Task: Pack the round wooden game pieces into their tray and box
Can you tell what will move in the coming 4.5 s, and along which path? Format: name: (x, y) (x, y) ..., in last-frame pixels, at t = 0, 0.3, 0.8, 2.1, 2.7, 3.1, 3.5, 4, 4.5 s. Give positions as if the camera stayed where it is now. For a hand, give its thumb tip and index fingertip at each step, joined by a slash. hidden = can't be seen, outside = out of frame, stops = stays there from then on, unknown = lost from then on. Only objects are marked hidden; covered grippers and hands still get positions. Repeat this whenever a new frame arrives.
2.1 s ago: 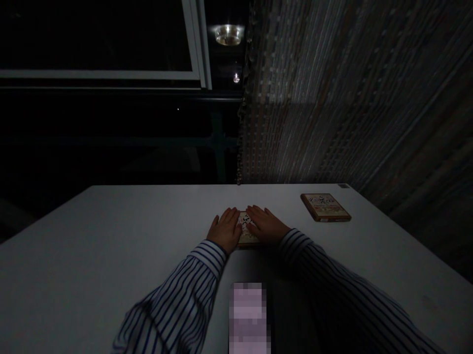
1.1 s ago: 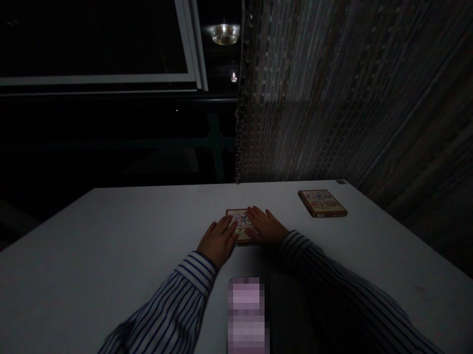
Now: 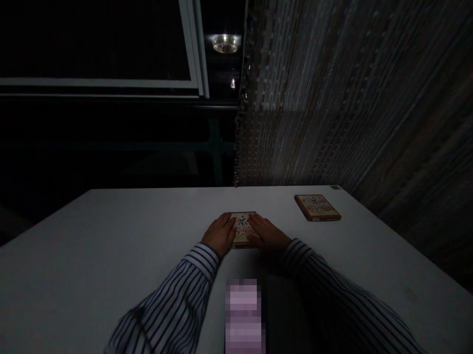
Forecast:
left hand: (236, 228)/(237, 219) (236, 227)/(233, 220) (221, 225)/(224, 223) (227, 224)/(228, 223) (227, 223)/(226, 222) (229, 223)/(226, 221) (229, 222)/(225, 220) (232, 220)/(225, 219) (235, 221)/(233, 221)
right hand: (249, 237)/(249, 219) (252, 230)/(251, 219) (258, 224)/(256, 223) stops

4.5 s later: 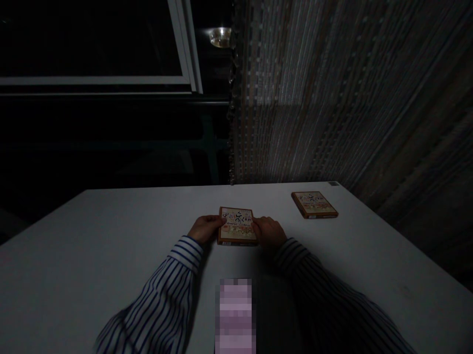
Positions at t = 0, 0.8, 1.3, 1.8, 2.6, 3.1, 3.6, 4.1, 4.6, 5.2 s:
flat brown game box with cream printed lid: (236, 225) (238, 226) (242, 225) (243, 224) (250, 222) (265, 224) (280, 226) (292, 230) (307, 234) (323, 241)
left hand: (229, 220)/(227, 220) (228, 221)/(229, 218) (228, 221)/(231, 218) (229, 220)/(233, 220) (235, 219)/(237, 218) (248, 219)/(251, 220) (264, 220)/(265, 223) (276, 222)/(276, 227) (292, 226)/(291, 231) (309, 233)/(300, 235)
right hand: (254, 224)/(252, 223) (256, 221)/(254, 217) (257, 217)/(256, 216) (258, 218)/(257, 215) (267, 217)/(267, 214) (284, 219)/(282, 216) (300, 223)/(298, 220) (313, 228)/(310, 223) (328, 232)/(324, 228) (346, 241)/(340, 236)

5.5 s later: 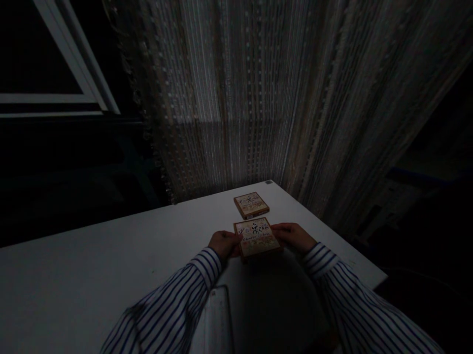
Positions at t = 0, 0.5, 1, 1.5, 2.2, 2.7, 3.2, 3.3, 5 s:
flat brown game box with cream printed lid: (256, 237) (266, 238) stops
left hand: (245, 235)/(238, 239) (256, 235)/(249, 244) (258, 235)/(253, 243) (258, 234)/(253, 242) (264, 243)/(259, 231) (264, 244)/(259, 230) (264, 257)/(260, 237) (264, 258)/(260, 237) unknown
right hand: (271, 233)/(268, 231) (280, 233)/(278, 232) (283, 232)/(281, 231) (283, 231)/(282, 230) (284, 231)/(281, 229) (281, 240)/(275, 228) (282, 243)/(276, 230) (283, 245)/(277, 232) (289, 254)/(284, 237)

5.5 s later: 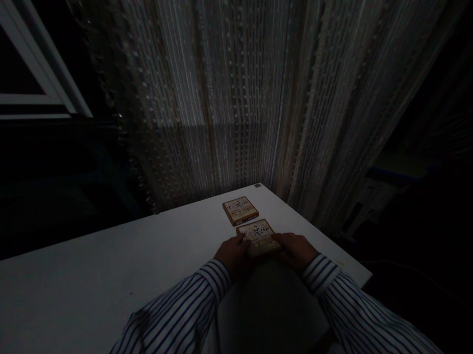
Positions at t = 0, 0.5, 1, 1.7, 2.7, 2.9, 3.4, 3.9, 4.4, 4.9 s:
left hand: (251, 263)/(250, 242) (250, 261)/(249, 240) (251, 259)/(249, 239) (251, 260)/(248, 237) (253, 257)/(248, 237) (253, 257)/(247, 236) (255, 253)/(249, 232) (255, 255)/(249, 233) (253, 254)/(249, 231) (249, 240)/(243, 219)
right hand: (277, 254)/(272, 236) (276, 251)/(270, 233) (276, 249)/(269, 231) (275, 248)/(269, 230) (274, 246)/(268, 228) (273, 246)/(268, 227) (260, 235)/(256, 222) (256, 233)/(252, 219) (255, 233)/(251, 219) (252, 230)/(249, 216)

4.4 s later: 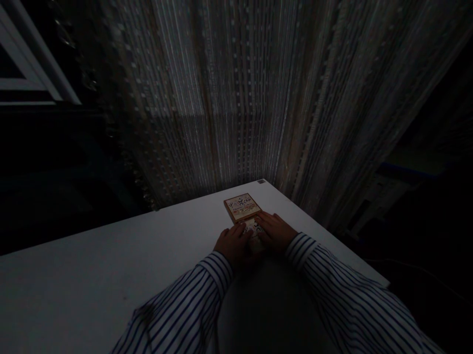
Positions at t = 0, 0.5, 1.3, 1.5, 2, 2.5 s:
left hand: (257, 256)/(252, 231) (251, 240)/(246, 218) (245, 222)/(240, 210) (244, 216)/(237, 203) (242, 213)/(235, 202) (256, 248)/(250, 221)
right hand: (258, 233)/(254, 217) (255, 230)/(252, 214) (250, 217)/(248, 205) (246, 208)/(244, 197) (243, 206)/(241, 196) (266, 231)/(258, 215)

